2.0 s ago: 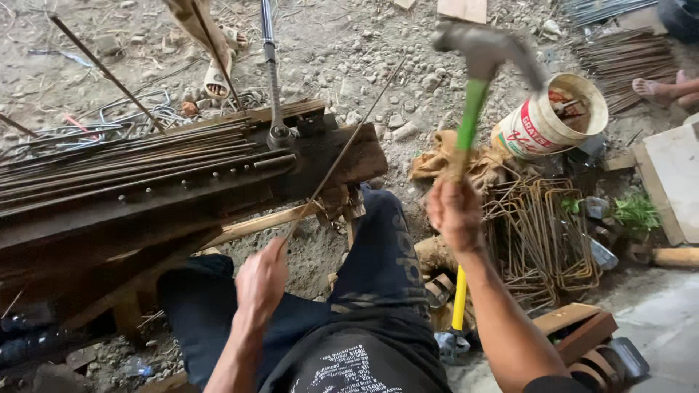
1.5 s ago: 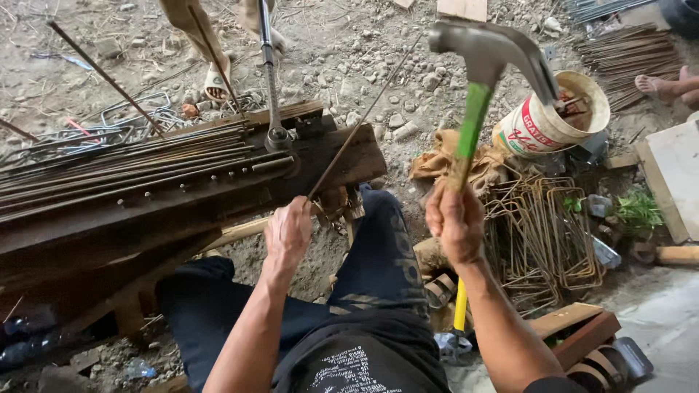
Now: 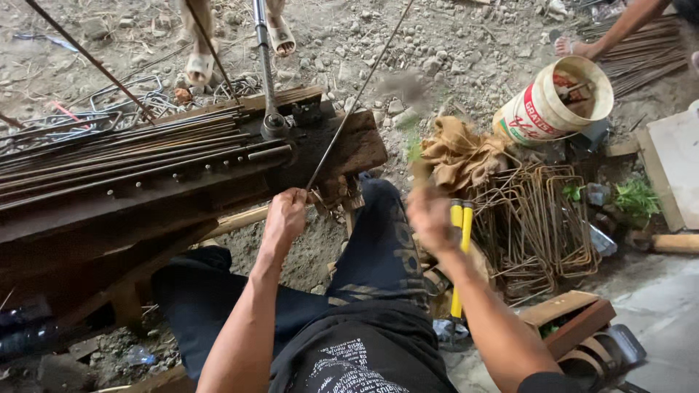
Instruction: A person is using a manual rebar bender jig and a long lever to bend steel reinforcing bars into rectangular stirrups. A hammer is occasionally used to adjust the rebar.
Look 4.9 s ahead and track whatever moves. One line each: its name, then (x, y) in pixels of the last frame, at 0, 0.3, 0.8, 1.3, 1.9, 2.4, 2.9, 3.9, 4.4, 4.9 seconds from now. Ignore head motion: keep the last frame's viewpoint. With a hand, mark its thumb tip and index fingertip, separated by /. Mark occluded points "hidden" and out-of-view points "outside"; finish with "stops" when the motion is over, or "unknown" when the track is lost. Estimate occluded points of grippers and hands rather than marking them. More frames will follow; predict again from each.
claw hammer with green and wood handle: (413, 142) (366, 160) (420, 139) (400, 136) (382, 141) (145, 179) outside outside stops
thin steel rebar rod: (358, 96) (355, 98) (329, 148) (292, 211) (280, 229) (267, 262) (264, 296) (246, 242) (128, 185) (126, 183)
left hand: (303, 197)/(315, 207) (302, 197)/(314, 206) (268, 247)/(274, 248) (231, 316)/(231, 309) (207, 358)/(203, 345) (208, 382)/(209, 374) outside/(214, 391) (99, 359)/(97, 350) outside (97, 203)/(90, 186)
right hand: (407, 191)/(404, 204) (395, 209)/(396, 228) (431, 189)/(421, 207) (419, 181)/(410, 202) (401, 185)/(402, 199) (220, 200)/(217, 184) outside (396, 142)/(394, 138) (316, 136)/(316, 135) (301, 138)/(303, 138)

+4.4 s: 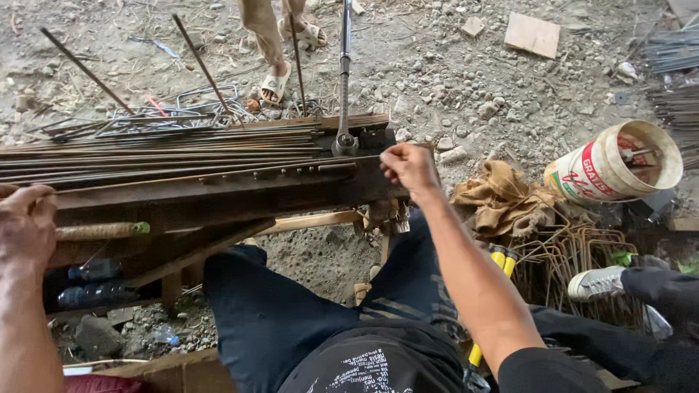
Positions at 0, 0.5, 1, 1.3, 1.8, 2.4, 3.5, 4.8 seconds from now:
thin steel rebar rod: (218, 175) (220, 173) (237, 165) (236, 166) (238, 169) (235, 169) (238, 168) (224, 168)
long steel bending lever: (345, 63) (345, 63) (345, 63) (345, 63) (345, 63) (381, 76) (444, 107) (481, 204)
left hand: (52, 196)/(55, 192) (194, 185)/(193, 170) (242, 174)/(235, 162) (243, 174)/(237, 162) (244, 174)/(239, 171) (244, 171)/(239, 170) (243, 173)/(235, 165) (247, 238)/(272, 201)
right hand: (383, 159)/(383, 158) (369, 159)/(370, 159) (369, 156)/(367, 158) (365, 158)/(365, 160) (357, 119)/(335, 106) (369, 97)/(372, 107) (437, 116)/(441, 115) (458, 207)/(476, 212)

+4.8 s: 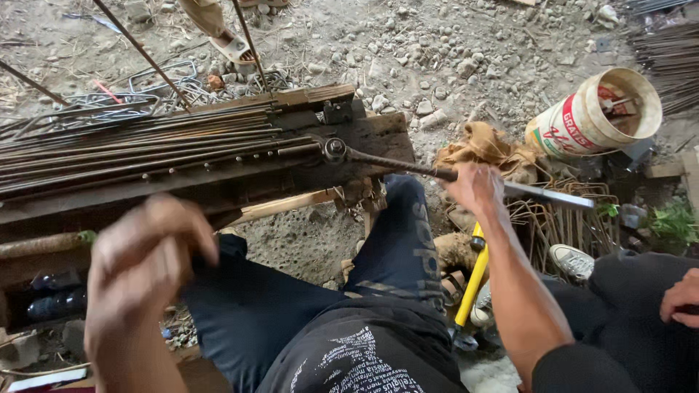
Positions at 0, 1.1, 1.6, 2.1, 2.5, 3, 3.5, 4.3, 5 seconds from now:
thin steel rebar rod: (175, 166) (175, 166) (158, 175) (153, 175) (153, 157) (240, 141) (294, 107) (211, 158) (318, 142)
long steel bending lever: (459, 177) (442, 235) (437, 242) (408, 269) (397, 276) (455, 149) (270, 39) stops
right hand: (436, 182)/(454, 186) (417, 237)/(436, 239) (413, 247)/(423, 241) (385, 269)/(399, 267) (379, 278)/(388, 273) (432, 155)/(439, 139) (322, 185)/(307, 149) (389, 132)/(390, 131) (372, 138)/(369, 134)

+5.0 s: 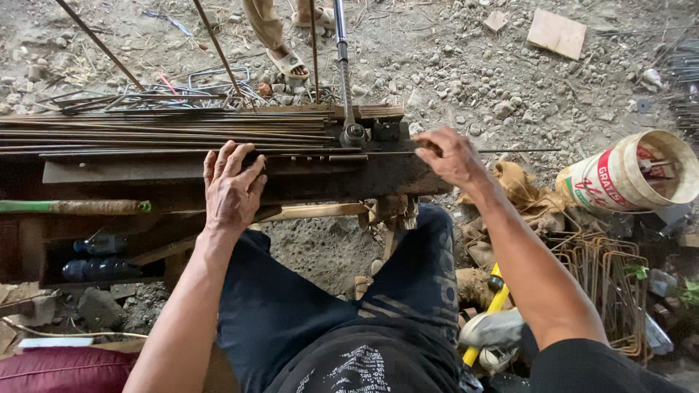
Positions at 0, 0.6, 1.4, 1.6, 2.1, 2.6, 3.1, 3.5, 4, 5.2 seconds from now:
thin steel rebar rod: (366, 154) (382, 157) (386, 158) (387, 159) (392, 159) (392, 159) (396, 165) (384, 182) (395, 186) (370, 212)
long steel bending lever: (343, 55) (340, 57) (407, 70) (449, 84) (463, 100) (461, 102) (469, 109) (488, 149) (483, 144) (495, 229)
left hand: (267, 179)/(264, 160) (264, 181)/(262, 159) (264, 176)/(264, 158) (265, 177)/(264, 158) (263, 172)/(263, 161) (264, 168)/(264, 159) (262, 170)/(265, 163) (260, 173)/(261, 160) (456, 224)/(470, 238) (375, 341)/(373, 355)
right hand: (419, 157)/(416, 154) (363, 107)/(340, 101) (399, 94)/(394, 94) (452, 98)/(439, 90) (464, 107)/(460, 108) (461, 109)/(456, 109) (468, 119)/(462, 110) (475, 158)/(481, 161) (478, 153)/(473, 142) (467, 224)/(492, 231)

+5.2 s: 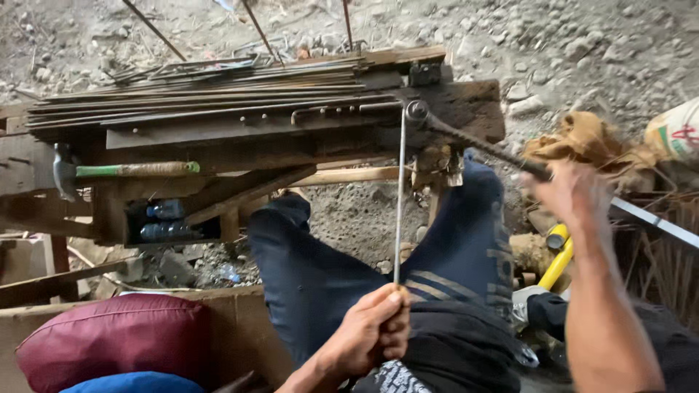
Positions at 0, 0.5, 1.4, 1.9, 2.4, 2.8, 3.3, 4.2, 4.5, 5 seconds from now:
thin steel rebar rod: (402, 164) (405, 172) (410, 167) (422, 189) (324, 135) (315, 123) (318, 129) (394, 139) (408, 112) (406, 98)
long steel bending lever: (552, 177) (566, 144) (565, 139) (563, 129) (565, 119) outside stops
left hand: (404, 293)/(401, 307) (424, 323)/(422, 328) (456, 315)/(449, 337) (464, 284)/(473, 287) (466, 340)/(464, 332) (425, 285)/(414, 291) (249, 108)/(237, 80) (333, 214)/(348, 202) (351, 184)/(360, 174) (348, 168)/(343, 138)
right hand: (517, 174)/(550, 182) (530, 147)/(549, 151) (541, 145)/(546, 145) (545, 136)/(543, 128) (497, 131)/(509, 103) (368, 208)/(356, 190) (380, 216)/(367, 198) (473, 144)/(471, 146) (473, 118)/(474, 119) (455, 92)/(455, 96)

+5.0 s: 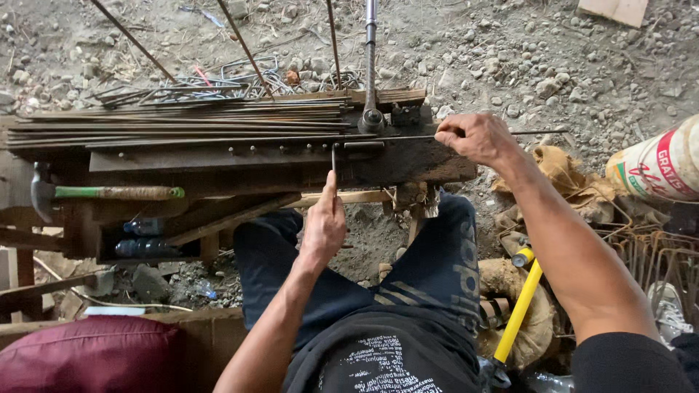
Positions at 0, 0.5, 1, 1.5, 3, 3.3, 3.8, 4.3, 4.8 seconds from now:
thin steel rebar rod: (393, 138) (391, 137) (387, 140) (391, 140) (398, 154) (391, 169) (389, 176) stops
long steel bending lever: (370, 42) (370, 42) (368, 36) (407, 37) (529, 135) (533, 186) (536, 210) (536, 207) (534, 236)
left hand: (338, 201)/(334, 172) (338, 199)/(334, 168) (340, 204)/(334, 172) (342, 207)/(331, 173) (340, 236)/(333, 184) (338, 237)/(333, 192) (341, 233)/(345, 211) (339, 233)/(346, 221) (337, 232)/(343, 223)
right hand: (439, 134)/(438, 137) (411, 137)/(412, 144) (382, 101)/(365, 88) (396, 88)/(389, 86) (518, 148)/(532, 147) (521, 191)/(534, 201) (508, 211)/(531, 193) (511, 205)/(526, 207) (508, 227)/(530, 229)

